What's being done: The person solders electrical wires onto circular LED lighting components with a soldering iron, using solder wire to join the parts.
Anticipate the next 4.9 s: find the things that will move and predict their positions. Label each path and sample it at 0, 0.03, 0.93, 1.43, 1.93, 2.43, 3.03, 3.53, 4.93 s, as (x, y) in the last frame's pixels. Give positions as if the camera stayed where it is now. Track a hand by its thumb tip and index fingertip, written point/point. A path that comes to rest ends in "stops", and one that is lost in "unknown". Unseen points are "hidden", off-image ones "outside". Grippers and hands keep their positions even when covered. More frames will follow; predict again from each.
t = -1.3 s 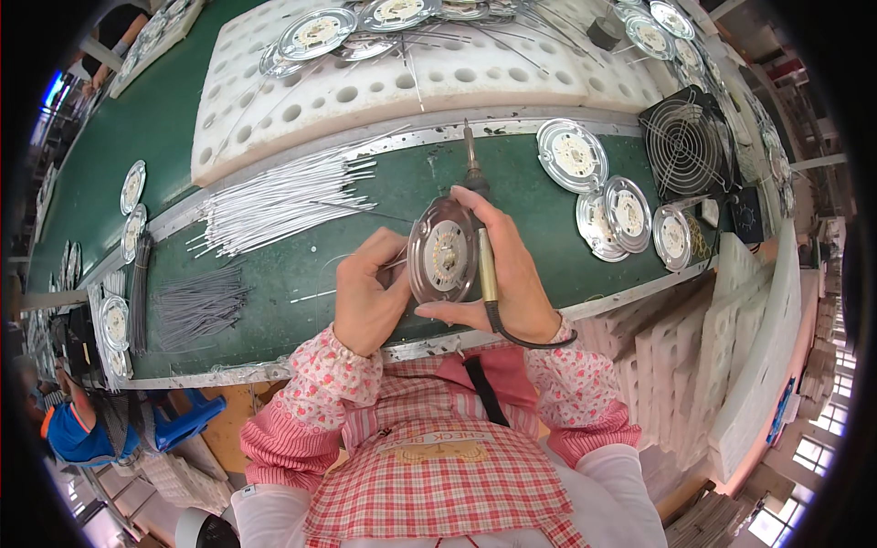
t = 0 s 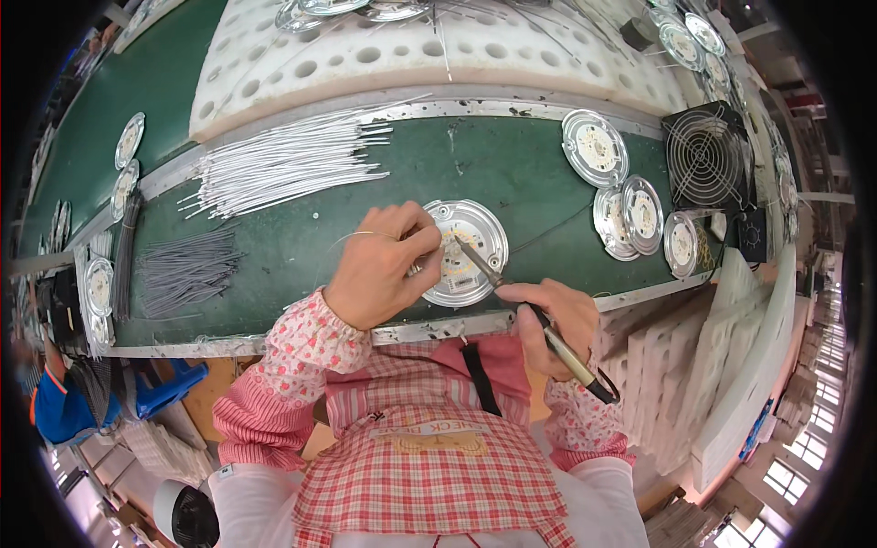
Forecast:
soldering iron: (540, 323) (540, 322) (536, 293) (534, 216) (599, 171) (505, 234) (521, 221) (541, 235) (548, 300)
thin solder wire: (359, 234) (359, 234) (351, 269) (282, 268) (222, 268) (173, 268) (304, 219) (341, 228) (367, 248)
round silver LED disc: (458, 252) (458, 252) (455, 252) (474, 213) outside stops
round silver LED disc: (595, 148) (595, 148) (595, 148) (595, 148) (588, 137) (460, 229) (486, 244) (507, 256) (461, 244)
white lead wire: hidden hidden hidden (392, 257) (445, 55) stops
gray lead wire: hidden hidden hidden hidden hidden hidden (399, 231) (434, 247) (318, 268)
left hand: (432, 258)/(427, 252) (432, 259)/(428, 252) (410, 275)/(447, 241) (465, 201)/(460, 162) outside (222, 261)/(221, 254) (430, 231)/(434, 218) (466, 255)/(468, 243) (439, 252)/(439, 243)
right hand: (520, 309)/(506, 291) (520, 309)/(504, 291) (493, 293)/(517, 242) (460, 278)/(525, 182) (557, 156)/(626, 122) (491, 277)/(482, 222) (514, 264)/(504, 176) (546, 287)/(514, 184) (535, 287)/(518, 274)

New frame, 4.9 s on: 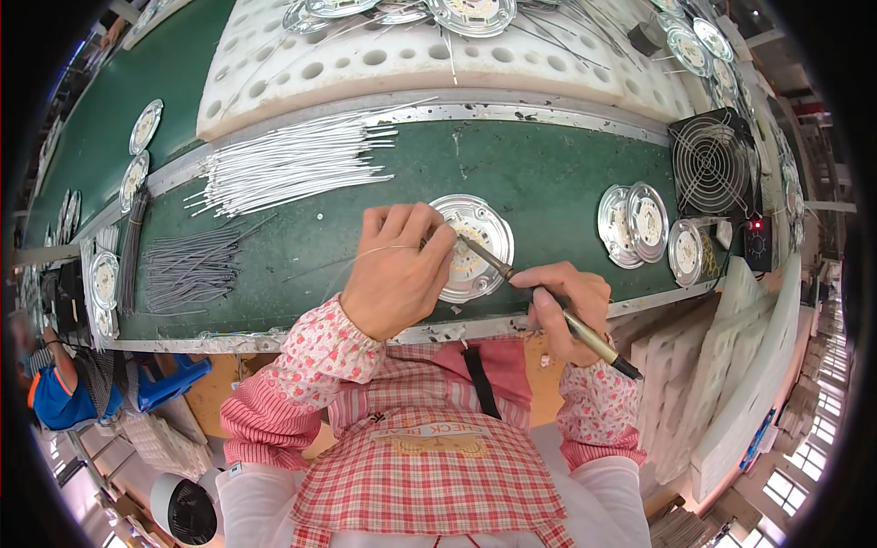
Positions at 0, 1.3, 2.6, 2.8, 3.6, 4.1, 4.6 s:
soldering iron: (551, 307) (524, 298) (517, 228) (518, 226) (543, 317) (551, 310) (558, 312)
thin solder wire: (373, 249) hidden (367, 219) (361, 221) (383, 223) (395, 221) (373, 248)
round silver LED disc: (466, 248) (484, 291) (478, 249) (473, 238) (443, 236) stops
gray lead wire: (323, 267) hidden (441, 183) (435, 148) (477, 141) stops
white lead wire: hidden (354, 173) (336, 277) (333, 282) (521, 287) stops
left hand: (444, 255)/(444, 246) (379, 186)/(374, 175) (457, 249)/(462, 237) (450, 234)/(446, 228) (445, 240)/(443, 228) (452, 233)/(452, 225) (416, 258)/(459, 236)
right hand: (539, 293)/(522, 280) (489, 341)/(506, 282) (461, 312)/(505, 183) (443, 301)/(502, 181) (524, 303)/(518, 280) (532, 286)/(513, 273) (529, 298)/(520, 279)

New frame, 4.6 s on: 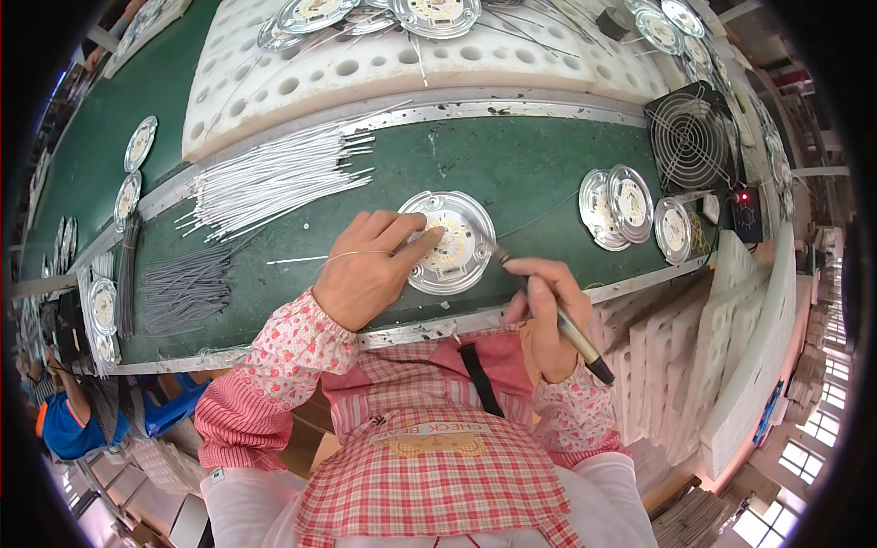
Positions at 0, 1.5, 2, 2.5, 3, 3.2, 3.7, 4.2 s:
soldering iron: (545, 299) (516, 279) (518, 322) (510, 318) (505, 318) (489, 329) (502, 324) (465, 231)
thin solder wire: (359, 252) (341, 298) (354, 281) (367, 277) (366, 267) (343, 231) (343, 220) (340, 204)
round silver LED disc: (445, 242) (445, 242) (445, 242) (445, 242) (445, 242) (445, 242) (445, 242) (426, 244)
gray lead wire: (537, 216) (537, 216) (537, 216) (537, 216) (537, 216) (537, 216) (537, 216) (449, 143)
white lead wire: (308, 259) (308, 259) (308, 259) (308, 259) (308, 259) (308, 259) (308, 259) (551, 305)
left hand: (402, 258)/(441, 233) (418, 307)/(403, 302) (426, 286)/(419, 292) (432, 284)/(425, 289) (435, 277)/(426, 280) (416, 242)/(410, 239) (418, 236)/(411, 234) (410, 227)/(408, 218)
right hand: (516, 287)/(505, 269) (487, 293)/(496, 280) (507, 309)/(500, 291) (497, 303)/(493, 285) (496, 299)/(489, 286) (482, 311)/(479, 295) (488, 312)/(487, 289) (425, 283)/(449, 190)

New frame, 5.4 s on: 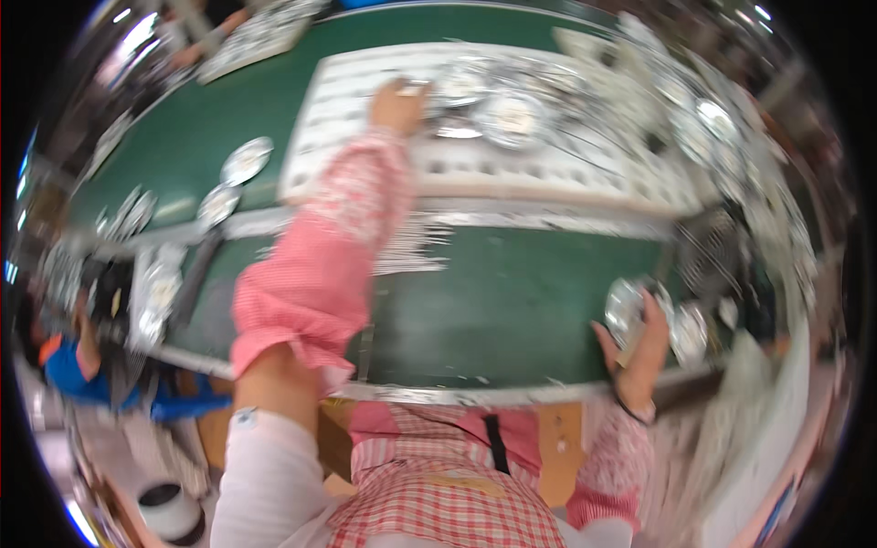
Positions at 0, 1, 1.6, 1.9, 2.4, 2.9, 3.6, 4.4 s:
soldering iron: (633, 336) (650, 339) (603, 327) (546, 309) (572, 352) (536, 331) (540, 373) (529, 359)
thin solder wire: hidden hidden hidden hidden (357, 299) (293, 309) (345, 317) (397, 344)
round silver LED disc: (415, 88) (451, 87) stops
round silver LED disc: (247, 160) (247, 160) (247, 160) (529, 307) (568, 318) stops
round silver LED disc: (218, 205) (218, 205) (218, 205) (249, 213) (433, 340) (466, 347) (485, 343) (485, 326)
gray lead wire: hidden hidden hidden hidden hidden hidden (400, 328) (368, 336)
left hand: (418, 82)/(411, 86) (191, 169)/(201, 158) (438, 290)/(455, 250) (263, 221)/(244, 213) (407, 307)/(422, 289) (352, 305)/(342, 306) (423, 327)/(422, 317) (464, 342)/(474, 330)
right hand: (600, 330)/(643, 294) (623, 339)/(648, 310) (568, 316)/(604, 282) (506, 335)/(552, 284) (547, 348)/(557, 322) (495, 363)/(506, 337) (507, 379)/(512, 358) (499, 356)/(513, 338)

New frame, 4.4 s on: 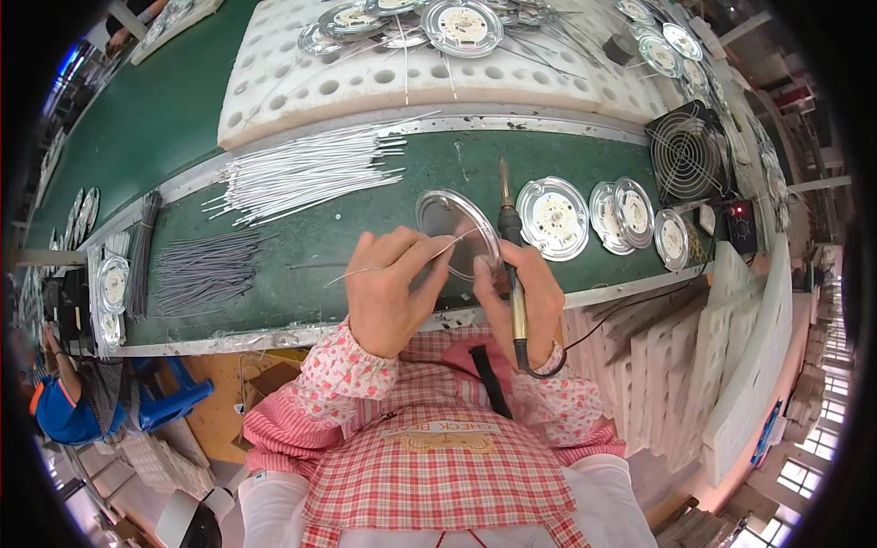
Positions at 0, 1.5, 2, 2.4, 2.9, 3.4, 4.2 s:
soldering iron: (514, 267) (519, 265) (534, 292) (532, 296) (532, 284) (475, 247) (542, 257)
thin solder wire: (363, 270) (316, 258) (352, 267) (366, 276) (361, 278) (368, 257) (381, 222)
round silver LED disc: (459, 236) (448, 253) (448, 253) (448, 253) (448, 253) (444, 255) (489, 225)
gray lead wire: (329, 266) hidden (318, 257) (318, 257) (318, 257) (338, 235) (373, 201)
left hand: (439, 256)/(448, 240) (397, 242)/(384, 246) (425, 274)/(415, 280) (437, 274)/(428, 279) (419, 270)/(436, 249) (414, 272)/(438, 244) (454, 233)/(462, 221)
right hand: (480, 268)/(493, 244) (486, 279)/(500, 234) (519, 286)/(500, 273) (514, 292)/(496, 277) (523, 274)/(501, 266) (446, 309)/(459, 221) (508, 245)/(519, 218)

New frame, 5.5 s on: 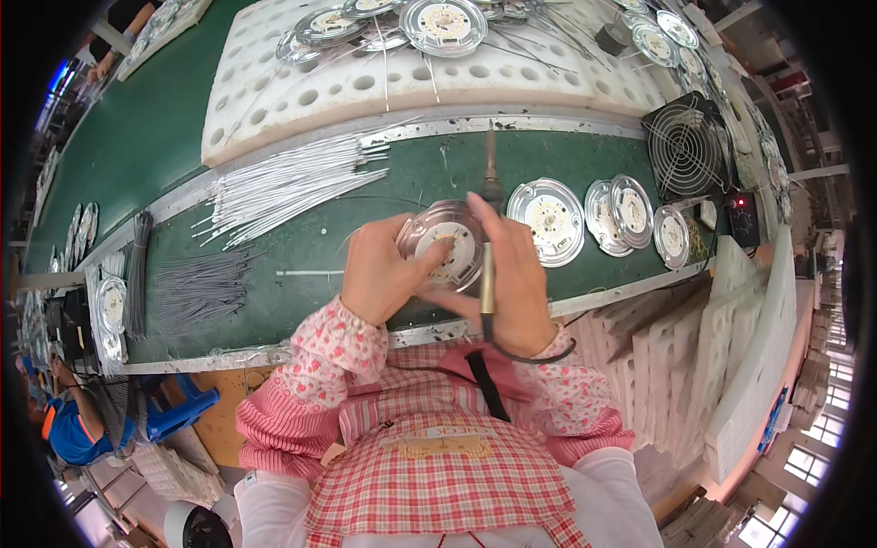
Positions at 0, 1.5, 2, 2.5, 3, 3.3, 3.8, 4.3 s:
soldering iron: (489, 236) (532, 297) (496, 243) (567, 228) (555, 230) (557, 219) (474, 290) (529, 237)
thin solder wire: (352, 236) (355, 290) (348, 239) hidden hidden hidden (345, 317) hidden
round silver LED disc: (545, 222) (545, 222) (545, 222) (545, 222) (545, 222) (545, 222) (545, 222) (488, 244)
round silver LED disc: (444, 248) (440, 259) (445, 250) (405, 39) (450, 2) stops
gray lead wire: (377, 197) (403, 193) (410, 190) (412, 111) (528, 51) stops
white lead wire: (318, 273) (317, 249) (307, 249) (383, 90) (413, 64) hidden hidden hidden
left hand: (447, 249)/(428, 242) (399, 287)/(432, 251) (404, 268)/(440, 240) (344, 58)/(390, 27) (399, 43)/outside (372, 29)/outside (411, 330)/(391, 328) (310, 192)/(321, 192)
right hand: (432, 295)/(472, 201) (513, 295)/(501, 277) (434, 292)/(483, 204) (512, 245)/(563, 194) (505, 263)/(552, 202) (501, 259)/(556, 191) (454, 322)/(461, 312) (521, 257)/(510, 229)

